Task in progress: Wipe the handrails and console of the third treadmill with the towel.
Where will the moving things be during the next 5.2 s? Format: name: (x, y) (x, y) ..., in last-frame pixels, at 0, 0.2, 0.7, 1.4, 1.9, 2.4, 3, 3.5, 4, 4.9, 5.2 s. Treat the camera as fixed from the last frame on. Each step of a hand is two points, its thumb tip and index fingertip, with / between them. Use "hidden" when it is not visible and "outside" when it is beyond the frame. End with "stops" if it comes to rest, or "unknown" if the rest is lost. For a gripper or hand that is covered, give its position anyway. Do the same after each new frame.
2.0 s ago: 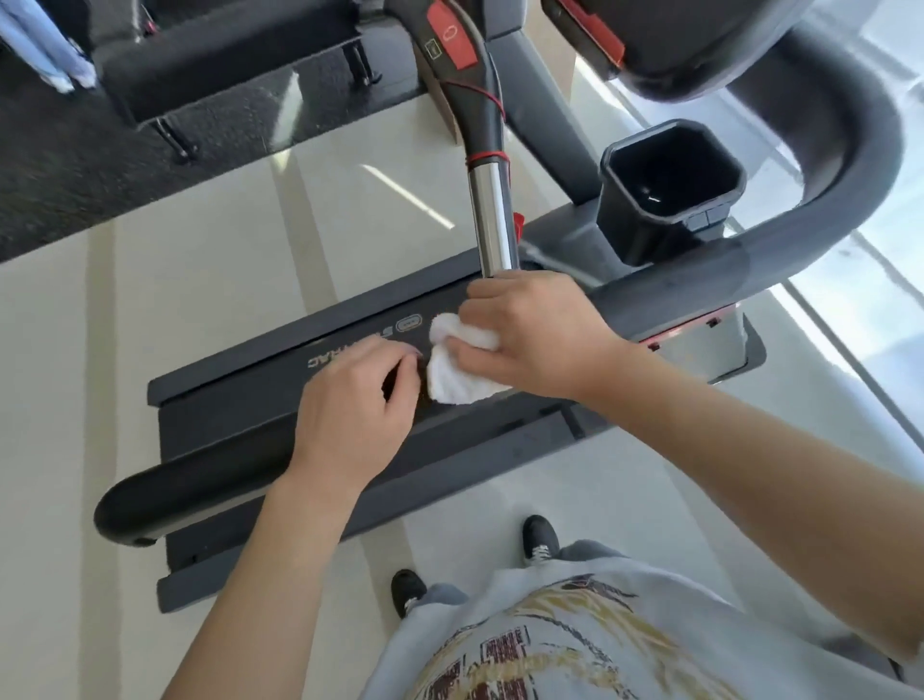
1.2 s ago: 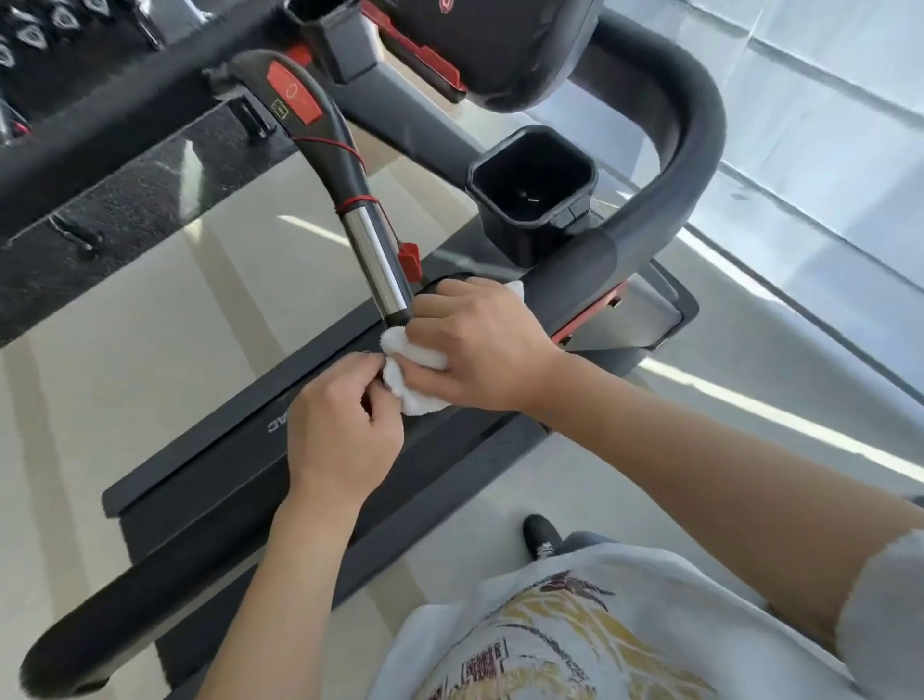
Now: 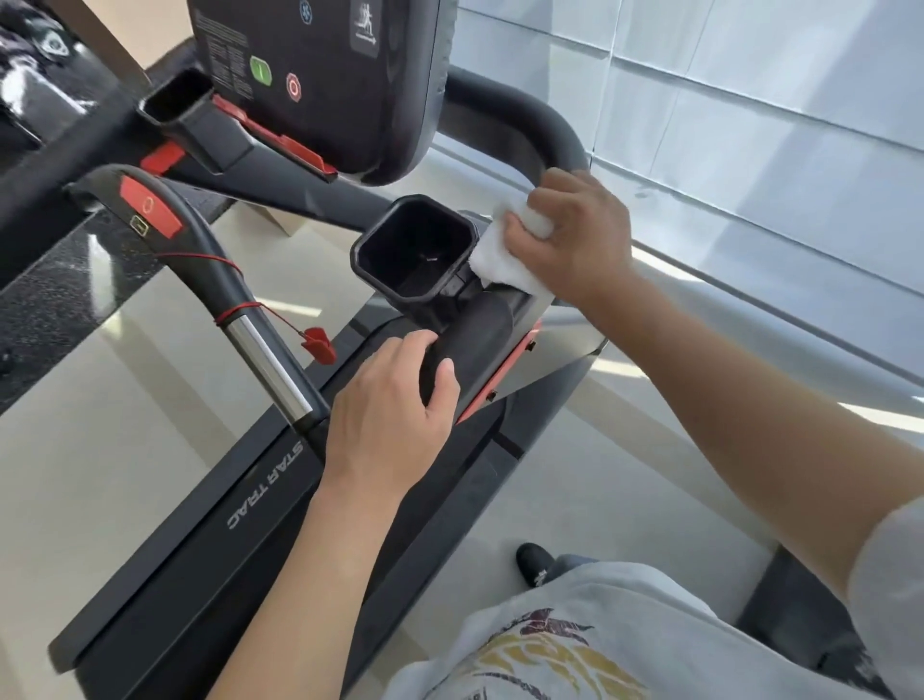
white towel: (504, 251) (468, 296) (431, 297) (390, 231) (413, 278) (420, 281) (359, 435) (193, 598) outside (324, 458) (296, 425)
left hand: (443, 360)/(434, 339) (438, 361)/(433, 343) (431, 361)/(426, 354) (431, 354)/(423, 367) (432, 354)/(421, 369) (422, 376)/(414, 353) (364, 503)/(353, 449) outside/(170, 633) outside (277, 514)/(296, 501) (257, 500)/(284, 524)
right hand: (511, 210)/(551, 237) (475, 270)/(510, 301) (415, 274)/(441, 267) (377, 200)/(401, 195) (398, 269)/(431, 266) (424, 264)/(453, 268) (363, 420)/(400, 431) (192, 577)/(227, 598) outside (317, 424)/(368, 436) (272, 403)/(294, 387)

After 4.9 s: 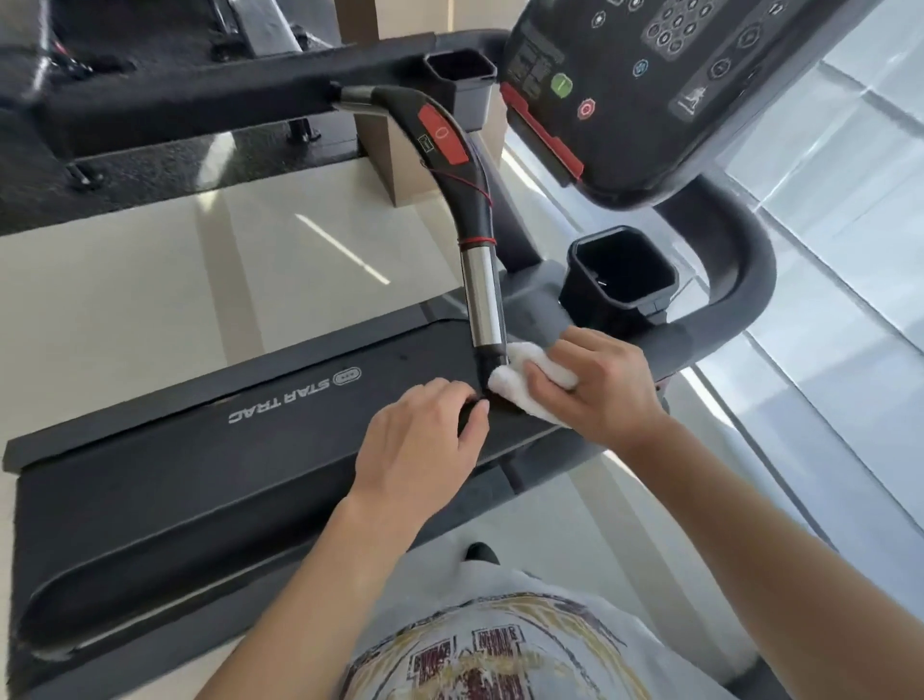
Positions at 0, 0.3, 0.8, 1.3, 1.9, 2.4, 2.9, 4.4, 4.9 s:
white towel: (525, 381) (509, 346) (448, 196) (467, 338) (474, 368) (471, 342) (460, 248) (44, 589) (182, 569)
left hand: (481, 402)/(472, 404) (462, 385)/(451, 417) (456, 382)/(447, 415) (452, 384)/(445, 419) (451, 385)/(440, 420) (452, 385)/(440, 423) (452, 387)/(439, 429) (28, 628)/(56, 587) (88, 642)/(48, 578)
right hand: (534, 353)/(574, 381) (504, 321)/(519, 318) (441, 162)/(459, 173) (456, 317)/(476, 315) (461, 357)/(480, 344) (457, 326)/(481, 316) (453, 211)/(482, 218) (27, 608)/(91, 590) (157, 581)/(210, 531)

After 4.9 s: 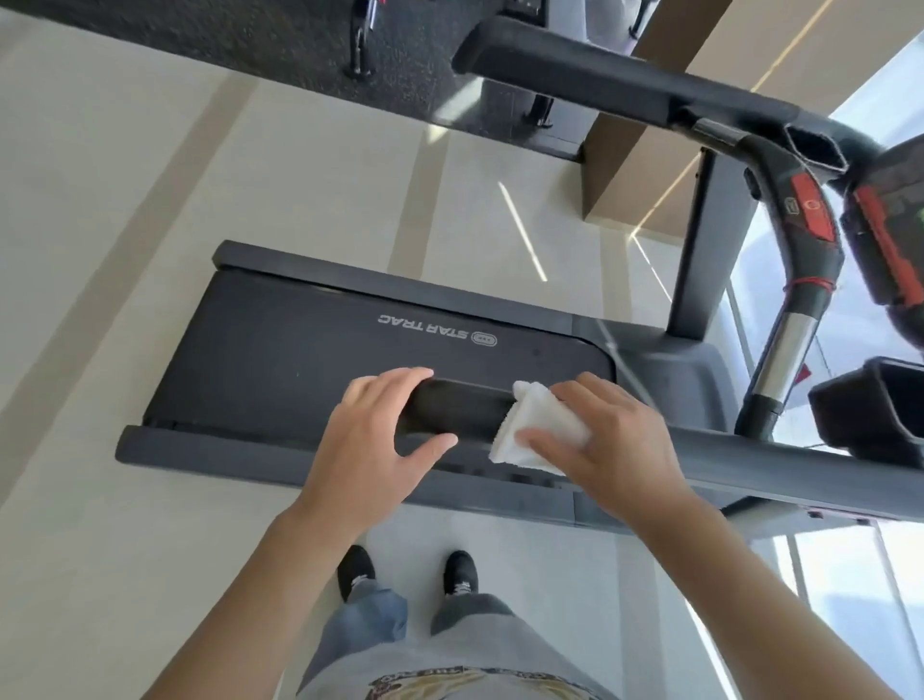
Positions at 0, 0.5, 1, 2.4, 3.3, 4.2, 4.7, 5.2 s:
white towel: (533, 427) (419, 418) (663, 448) (340, 413) outside outside outside outside
left hand: (450, 435)/(430, 376) (443, 442)/(435, 417) (660, 462)/(634, 447) (288, 429)/(288, 394) outside outside outside outside
right hand: (528, 426)/(551, 412) (411, 397)/(427, 387) (662, 433)/(690, 443) (348, 397)/(377, 413) outside outside outside outside

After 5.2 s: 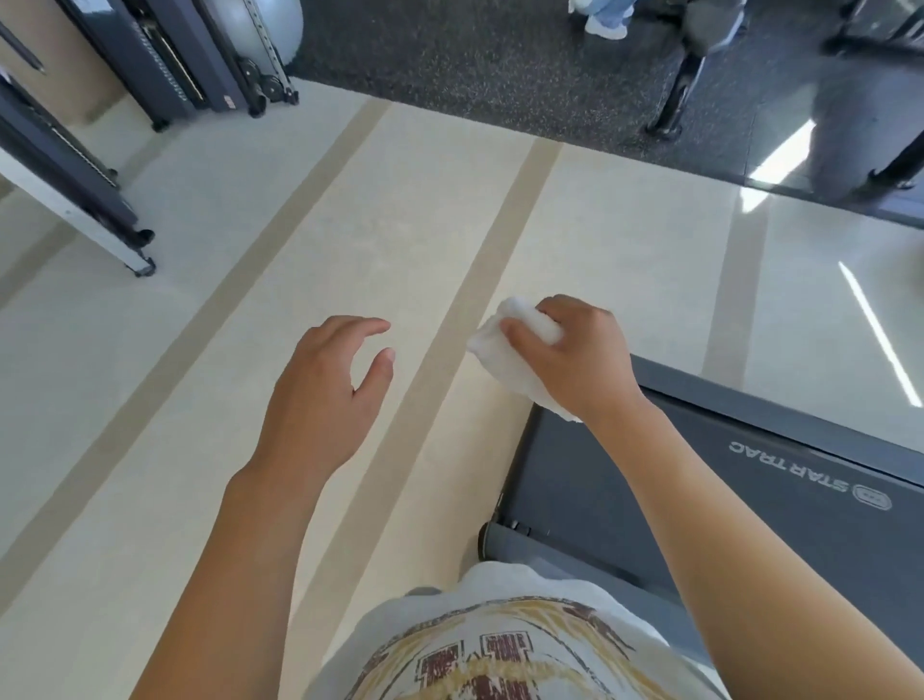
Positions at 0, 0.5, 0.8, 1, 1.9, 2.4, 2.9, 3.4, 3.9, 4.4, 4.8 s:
white towel: (510, 351) (472, 281) (391, 212) (345, 160) (491, 101) (625, 62) (711, 48) outside outside (911, 45) outside
left hand: (383, 351)/(387, 330) (371, 259)/(376, 246) (314, 172)/(323, 162) (292, 112)/(304, 106) (436, 56)/(446, 53) (578, 10)/(588, 9) outside outside outside outside outside
right hand: (515, 322)/(552, 349) (481, 257)/(510, 282) (399, 191)/(424, 213) (355, 141)/(374, 165) (505, 88)/(515, 110) (642, 47)/(649, 75) (729, 33)/(723, 61) outside/(759, 7) outside/(806, 9) outside/(916, 58) outside

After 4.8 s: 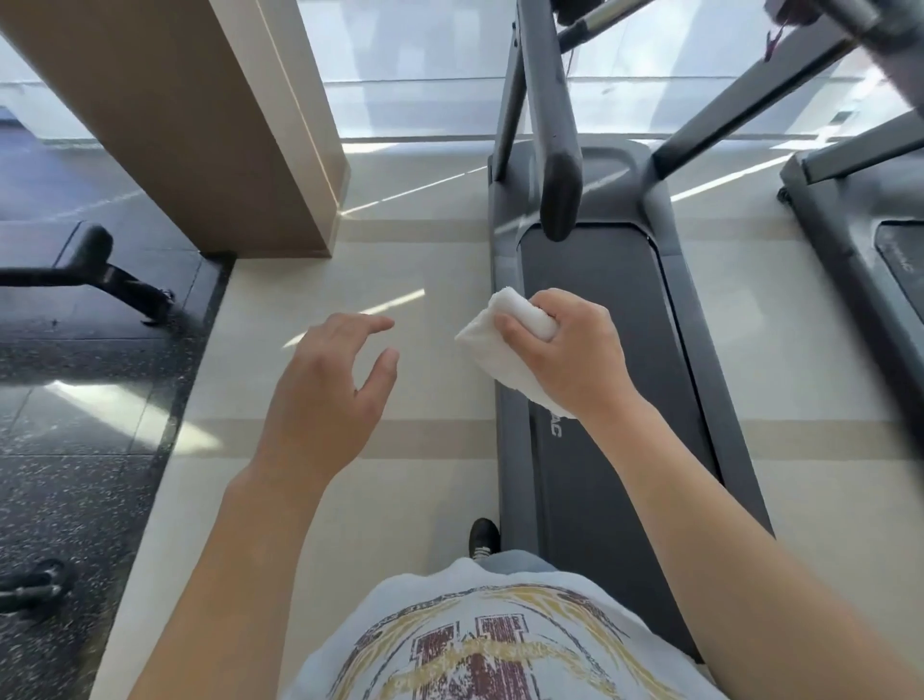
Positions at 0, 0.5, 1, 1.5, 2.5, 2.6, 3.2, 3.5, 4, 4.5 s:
white towel: (501, 342) (557, 236) (549, 152) (539, 105) (539, 42) (541, 41) (565, 121) (568, 171) (573, 133) (570, 144)
left hand: (389, 352)/(390, 327) (473, 248)/(474, 233) (463, 144)/(472, 133) (474, 92)/(488, 88) (544, 15)/(559, 20) (546, 17)/(560, 27) (560, 81)/(573, 102) (587, 113)/(556, 121) (581, 104)/(555, 109) (581, 106)/(568, 130)
right hand: (507, 315)/(535, 340) (572, 212)/(579, 228) (563, 133)/(573, 145) (547, 86)/(564, 103) (546, 24)/(559, 39) (549, 26)/(559, 40) (587, 107)/(575, 133) (600, 159)/(572, 184) (590, 112)/(581, 140) (594, 134)/(582, 152)

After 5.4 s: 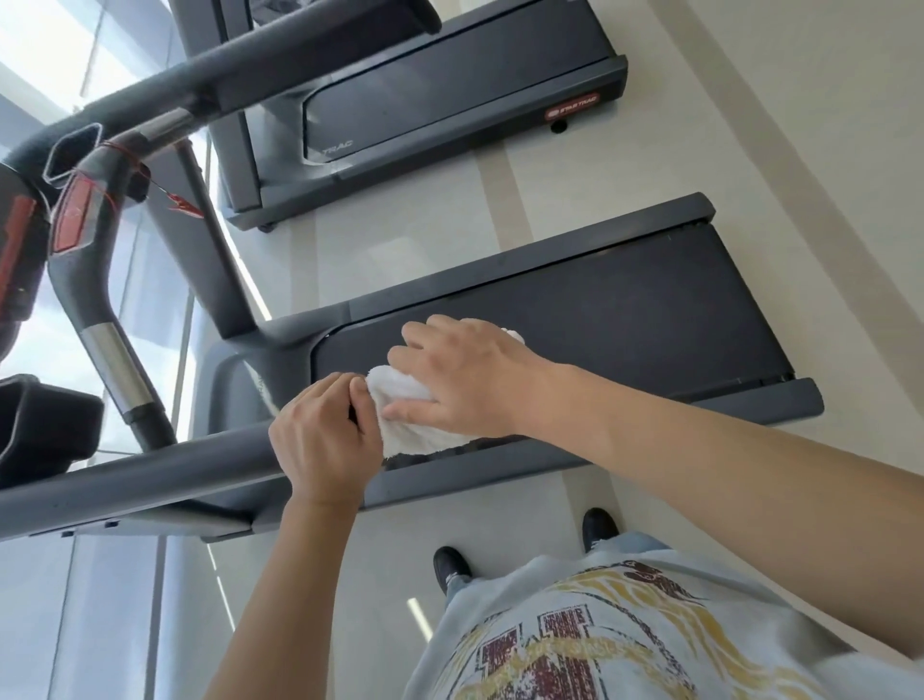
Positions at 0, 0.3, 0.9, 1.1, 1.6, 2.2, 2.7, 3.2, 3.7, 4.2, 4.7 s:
white towel: (411, 408) (444, 406) (438, 403) (425, 406) (319, 425) (171, 462) (308, 422) (301, 426) (445, 395) (265, 442) (113, 491)
left hand: (339, 377)/(353, 416) (346, 385)/(370, 403) (347, 386)/(372, 403) (353, 385)/(376, 400) (235, 450)/(243, 434) (138, 473)/(147, 454) (233, 468)/(220, 436) (231, 469)/(209, 436) (252, 465)/(232, 431) (232, 470)/(209, 431) (51, 531)/(2, 499)
right hand: (387, 402)/(419, 370) (435, 397)/(452, 368) (427, 383)/(448, 365) (409, 390)/(437, 366) (305, 400)/(343, 393) (153, 438)/(181, 439) (274, 407)/(326, 405) (263, 402)/(317, 413) (426, 354)/(465, 371) (253, 417)/(291, 410) (85, 476)/(131, 454)

